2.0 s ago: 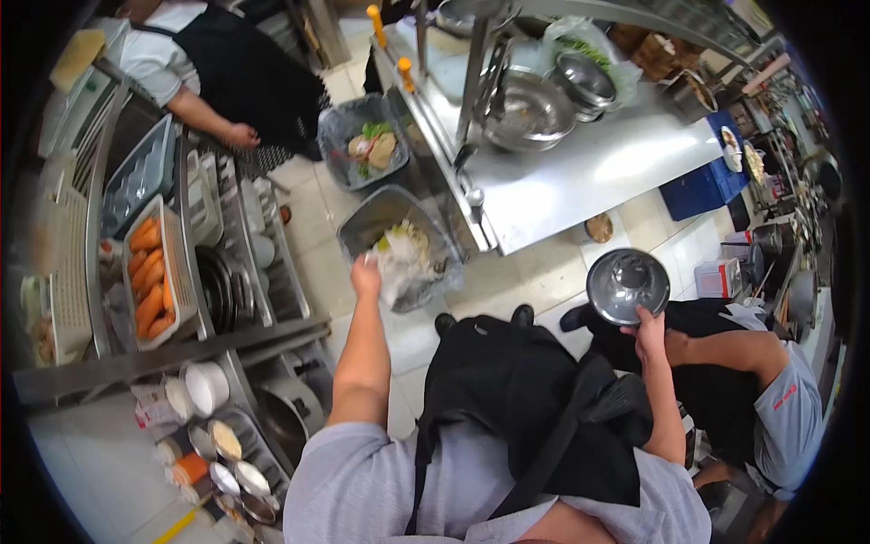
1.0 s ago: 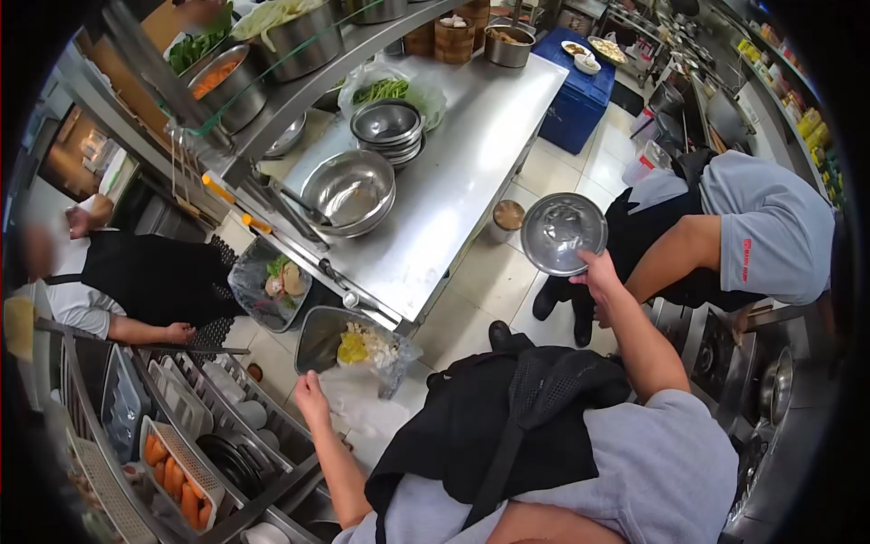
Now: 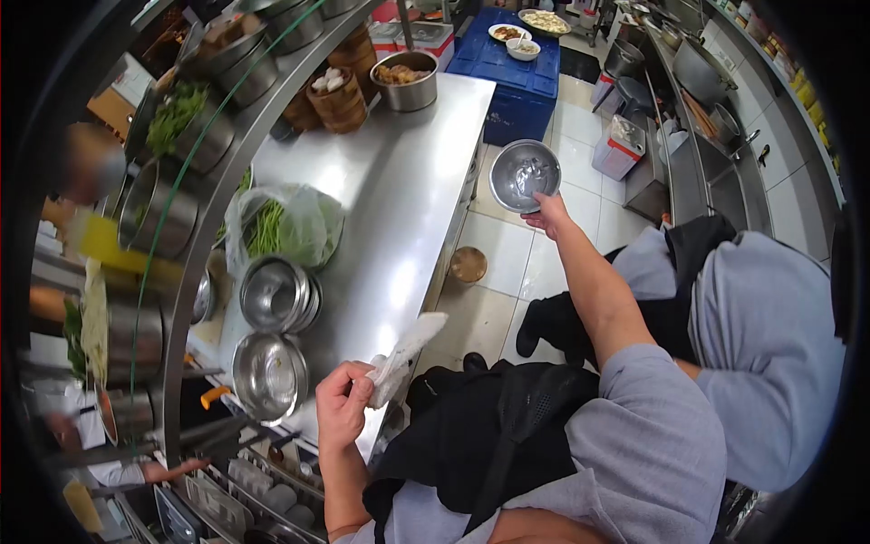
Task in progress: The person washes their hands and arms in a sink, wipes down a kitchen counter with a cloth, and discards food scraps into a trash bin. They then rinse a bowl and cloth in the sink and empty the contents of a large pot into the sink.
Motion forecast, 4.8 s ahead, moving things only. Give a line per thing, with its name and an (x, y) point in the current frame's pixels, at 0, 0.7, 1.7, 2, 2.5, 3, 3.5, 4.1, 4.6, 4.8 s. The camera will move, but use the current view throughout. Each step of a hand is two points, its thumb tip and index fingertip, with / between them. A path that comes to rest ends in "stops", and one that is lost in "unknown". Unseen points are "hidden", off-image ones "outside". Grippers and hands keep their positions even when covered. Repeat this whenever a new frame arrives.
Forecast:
small steel bowl: (525, 177) (641, 167) (720, 157) (731, 148) (731, 143) (715, 162) (704, 175) stops
thin white glove-like cloth: (402, 356) (466, 133) (616, 60) (629, 48) (661, 56) (674, 58) (697, 57) (733, 149) (732, 148) (730, 139)
left hand: (367, 376)/(374, 380) (457, 118)/(459, 130) (606, 38)/(603, 43) (624, 31)/(621, 35) (654, 35)/(651, 37) (668, 35)/(667, 38) (698, 42)/(695, 46) (742, 143)/(739, 148) (745, 141)/(742, 141) (738, 129)/(737, 135)
right hand: (536, 194)/(536, 193) (652, 185)/(652, 192) (729, 167)/(726, 172) (739, 163)/(739, 169) (738, 155)/(739, 155) (721, 169)/(721, 166) (706, 185)/(706, 193) (747, 149)/(741, 148) (727, 159)/(728, 164) (734, 145)/(734, 149)

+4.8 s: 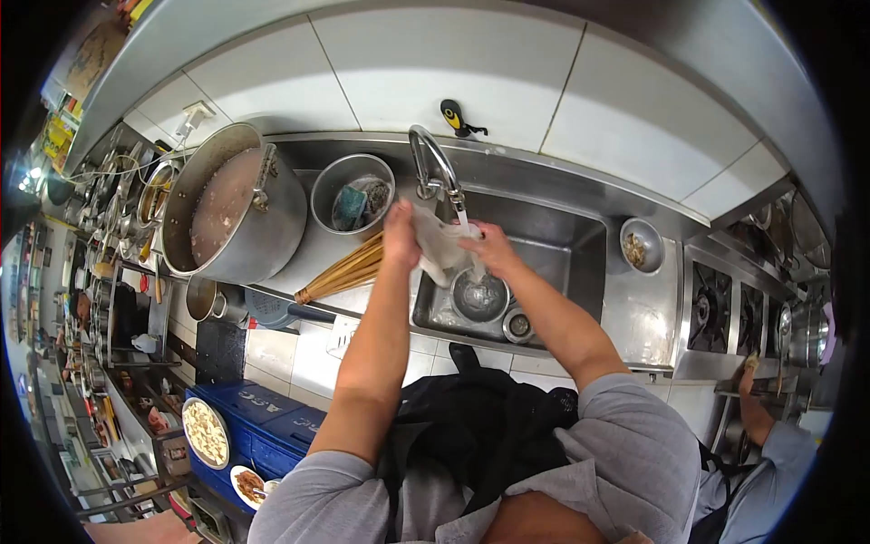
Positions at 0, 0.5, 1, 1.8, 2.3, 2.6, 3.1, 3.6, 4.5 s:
thin white glove-like cloth: (439, 243) (471, 267) (470, 244) (454, 231) (466, 244) (455, 250) (472, 230) (473, 271) (474, 255)
left hand: (406, 200)/(417, 203) (460, 239)/(464, 239) (467, 229)/(464, 230) (448, 234)/(462, 238) (461, 223)/(467, 223) (434, 259)/(434, 256) (478, 244)/(453, 222) (475, 251)/(470, 245) (469, 228)/(465, 221)
right hand: (458, 241)/(456, 231) (470, 211)/(475, 217) (470, 214)/(462, 211) (442, 227)/(448, 228) (470, 234)/(462, 231) (472, 239)/(471, 228) (483, 234)/(480, 217) (468, 220)/(466, 220) (458, 266)/(454, 261)

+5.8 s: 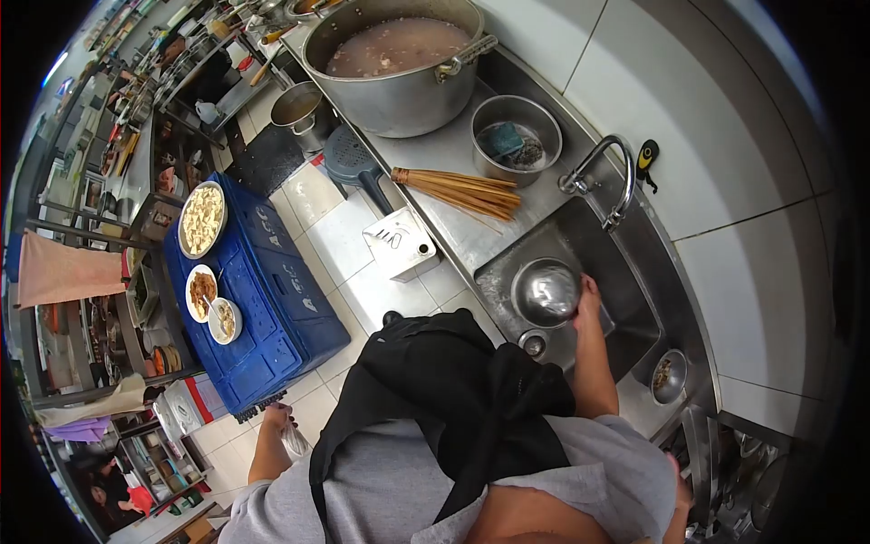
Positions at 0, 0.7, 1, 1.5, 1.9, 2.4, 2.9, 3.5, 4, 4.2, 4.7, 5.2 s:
small steel bowl: (546, 292) (545, 299) (503, 276) (277, 213) (202, 162) (145, 133) (110, 167) (104, 154) (104, 154) (104, 154) hidden hidden
thin white glove-like cloth: (294, 439) (290, 398) (278, 388) (228, 261) (215, 204) (166, 169) (135, 196) (139, 199) (184, 97) (211, 101) (307, 125) (304, 199)
left hand: (292, 408)/(290, 408) (293, 365)/(291, 365) (280, 360)/(279, 361) (231, 262)/(235, 256) (224, 175)/(230, 165) (166, 156)/(165, 157) (125, 192)/(125, 197) (139, 183)/(139, 187) (181, 102)/(182, 101) (169, 109)/(171, 107) (147, 148)/(144, 149) (226, 88)/(236, 73)
right hand: (577, 280)/(574, 274) (577, 281)/(575, 284) (533, 238)/(538, 249) (290, 180)/(301, 180) (233, 158)/(238, 154) (215, 99)/(215, 96) (275, 95)/(277, 97) (275, 93)/(278, 94) (187, 89)/(188, 95) (193, 98)/(194, 101) (295, 141)/(301, 140) (257, 210)/(262, 207)

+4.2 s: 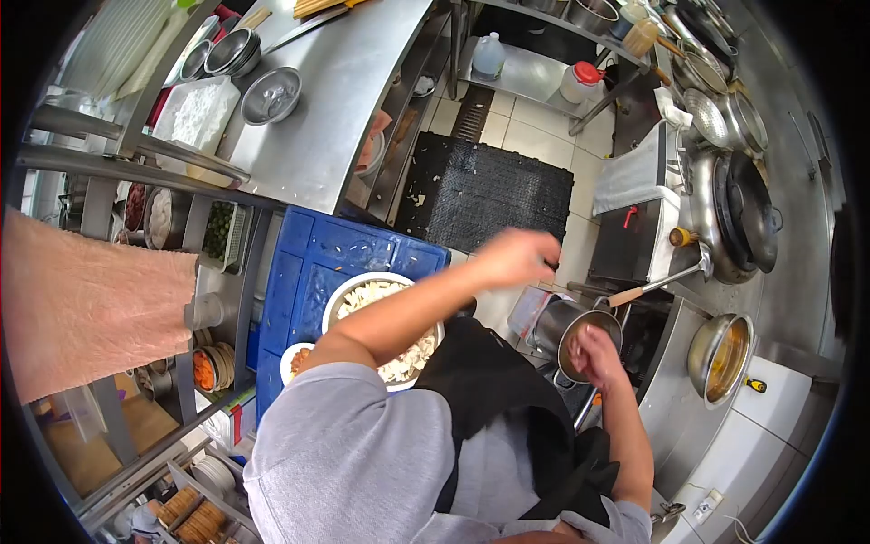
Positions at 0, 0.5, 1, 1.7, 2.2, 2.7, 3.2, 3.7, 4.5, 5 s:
thin white glove-like cloth: (580, 376) (565, 467) (498, 495) (422, 515) (422, 526) (421, 536) (374, 525) (313, 529) hidden hidden
left hand: (546, 274)/(549, 254) (398, 135)/(388, 119) (603, 421)/(624, 433) (543, 482)/(546, 476) (540, 455)/(541, 449) (534, 419)/(535, 415) (502, 516)/(502, 513) outside outside outside
right hand: (585, 329)/(579, 342) (546, 473)/(549, 477) (470, 499)/(474, 496) (425, 517)/(426, 516) (441, 517)/(444, 515) (422, 539)/(426, 536) (372, 526)/(373, 525) (317, 530)/(316, 529) outside outside

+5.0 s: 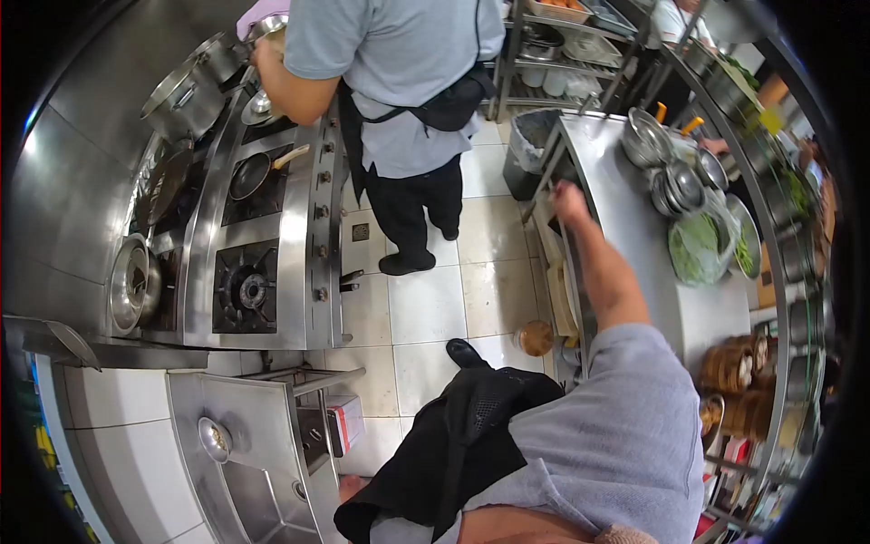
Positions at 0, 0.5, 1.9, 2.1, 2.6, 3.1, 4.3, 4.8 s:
left hand: (352, 468)/(352, 464) (388, 498)/(382, 494) outside unknown
right hand: (555, 194)/(556, 191) (490, 268)/(483, 272) outside outside outside outside outside outside

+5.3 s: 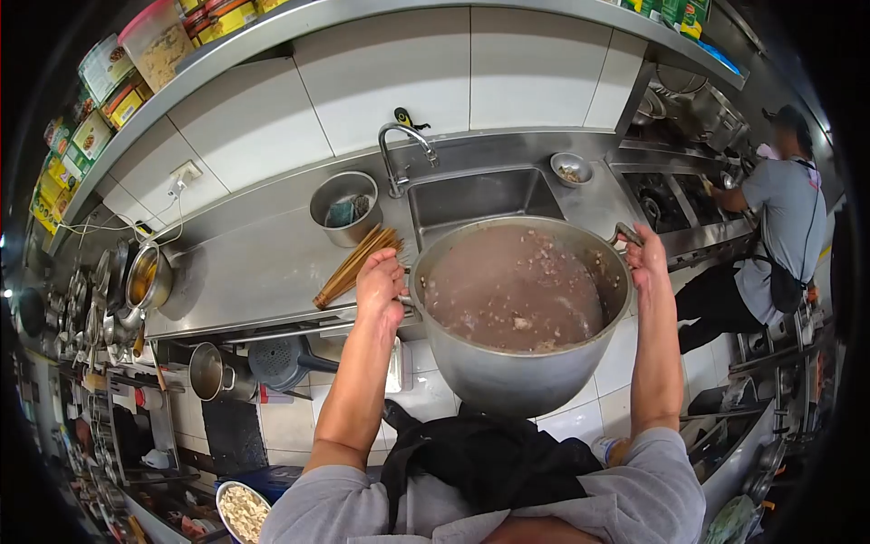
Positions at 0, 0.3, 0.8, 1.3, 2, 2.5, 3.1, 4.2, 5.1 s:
large aluminium stockpot: (518, 314) (518, 311) (517, 306) (514, 304) (508, 282) (494, 245) (501, 219) (520, 244) (618, 409)
left hand: (396, 261)/(393, 252) (392, 237)/(390, 229) (392, 219)/(390, 214) (392, 215)/(389, 210) (390, 203)/(392, 204) (375, 195)/(383, 210) (390, 178)/(397, 189) (399, 177)/(400, 184) (658, 362)/(653, 367)
right hand: (637, 221)/(625, 234) (631, 208)/(628, 217) (623, 194)/(622, 203) (618, 186)/(616, 194) (590, 167)/(592, 171) (565, 145)/(563, 158) (553, 151)/(555, 165) (601, 176)/(600, 186) (696, 477)/(694, 465)

